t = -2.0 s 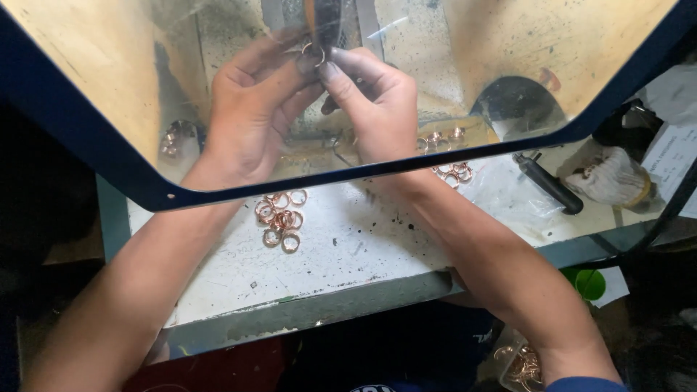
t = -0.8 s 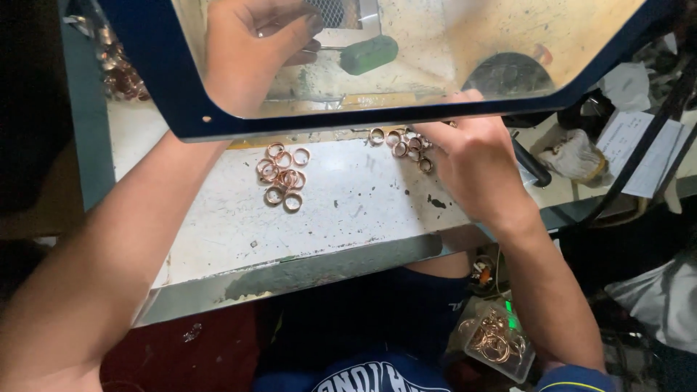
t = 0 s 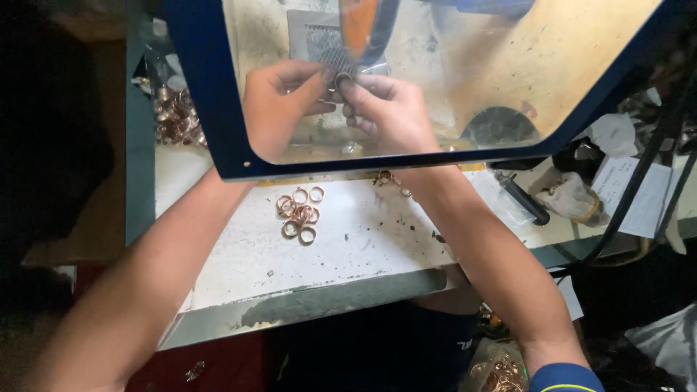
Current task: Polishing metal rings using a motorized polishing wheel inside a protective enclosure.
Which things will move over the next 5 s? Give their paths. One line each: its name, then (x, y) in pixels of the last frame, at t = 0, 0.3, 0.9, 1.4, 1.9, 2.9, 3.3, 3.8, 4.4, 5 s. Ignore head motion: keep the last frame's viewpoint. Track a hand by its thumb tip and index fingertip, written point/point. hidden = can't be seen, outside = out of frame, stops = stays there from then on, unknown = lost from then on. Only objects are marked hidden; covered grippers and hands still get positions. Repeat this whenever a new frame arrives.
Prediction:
rose-gold metal ring: (344, 83) (350, 83) (357, 87) (362, 77) (353, 68) (346, 64) (354, 81) (361, 85) (351, 72) (352, 83)
left hand: (332, 74)/(339, 73) (348, 90)/(346, 69) (354, 93)/(349, 72) (355, 85)/(346, 66) (348, 75)/(337, 60) (335, 72)/(320, 63) (334, 87)/(328, 72) (352, 94)/(345, 75) (346, 81)/(343, 62) (346, 85)/(347, 72)
right hand: (341, 85)/(333, 89) (351, 84)/(335, 96) (360, 91)/(356, 85) (365, 81)/(354, 89) (358, 68)/(348, 79) (351, 70)/(339, 77) (358, 86)/(347, 85) (366, 94)/(353, 91) (348, 83)/(349, 74) (356, 88)/(368, 80)

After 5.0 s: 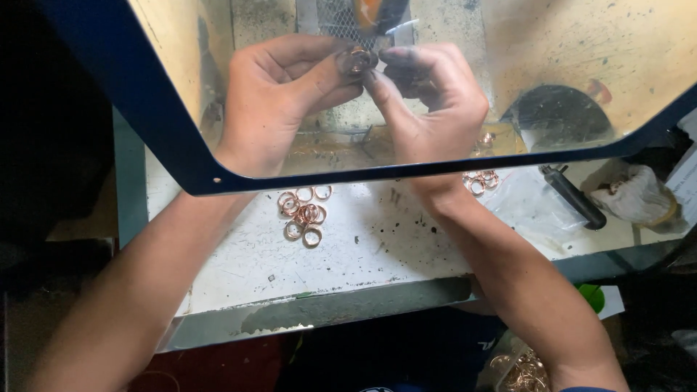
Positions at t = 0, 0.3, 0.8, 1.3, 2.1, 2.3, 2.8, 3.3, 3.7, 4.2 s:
rose-gold metal ring: (360, 61) (365, 54) (368, 37) (370, 41) (374, 63) (373, 50) (369, 65) (374, 74) (375, 48) (370, 35)
left hand: (352, 65)/(355, 46) (354, 58)/(355, 42) (354, 42)/(361, 33) (357, 43)/(363, 34) (358, 77)/(360, 52) (365, 60)/(364, 40) (350, 70)/(361, 44) (356, 80)/(356, 57) (356, 54)/(366, 39) (349, 33)/(356, 25)
right hand: (366, 68)/(382, 56) (369, 68)/(370, 49) (372, 49)/(360, 41) (372, 46)/(359, 52) (376, 79)/(365, 56) (375, 66)/(362, 44) (371, 80)/(358, 53) (387, 74)/(366, 66) (390, 54)/(368, 65) (383, 55)/(371, 43)

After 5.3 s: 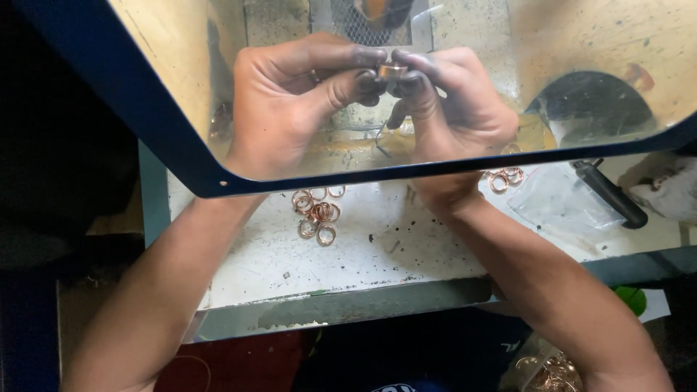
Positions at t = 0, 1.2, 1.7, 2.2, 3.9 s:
rose-gold metal ring: (392, 72) (390, 62) (390, 64) (389, 65) (375, 61)
left hand: (376, 85)/(380, 56) (375, 77)/(377, 47) (368, 69)/(376, 46) (374, 75)/(378, 47) (363, 74)/(366, 45)
right hand: (408, 77)/(405, 59) (410, 57)/(395, 84) (412, 59)/(400, 85) (410, 60)/(394, 79) (376, 77)/(365, 62)

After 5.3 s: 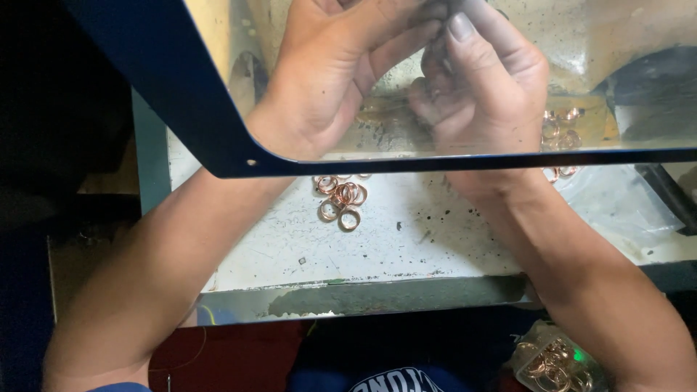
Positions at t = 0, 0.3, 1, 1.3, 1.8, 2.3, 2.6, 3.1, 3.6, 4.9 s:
rose-gold metal ring: hidden hidden (460, 10) (454, 1) outside outside outside outside outside outside
right hand: (450, 25)/(447, 37) (447, 19)/(438, 20) (485, 20)/(463, 8) outside/(450, 27) (448, 2)/outside (473, 5)/outside outside outside outside (448, 6)/outside

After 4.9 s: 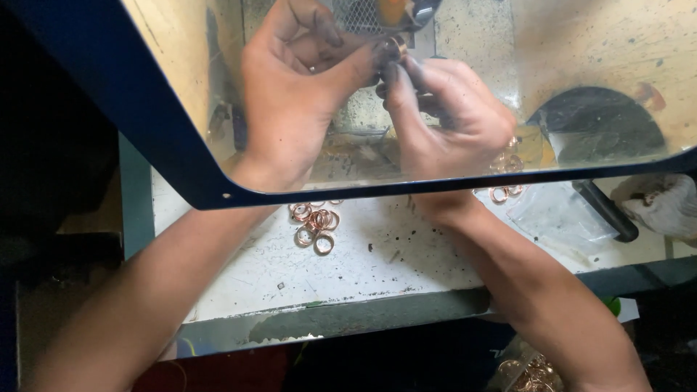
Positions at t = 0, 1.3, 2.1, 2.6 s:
rose-gold metal ring: (396, 48) (398, 68) (394, 73) (396, 65)
left hand: (387, 56)/(340, 32) (392, 90)/(380, 61) (388, 81)/(388, 52) (392, 63)/(358, 36)
right hand: (391, 63)/(393, 56) (385, 85)/(402, 79) (401, 72)/(413, 64) (399, 71)/(410, 58)

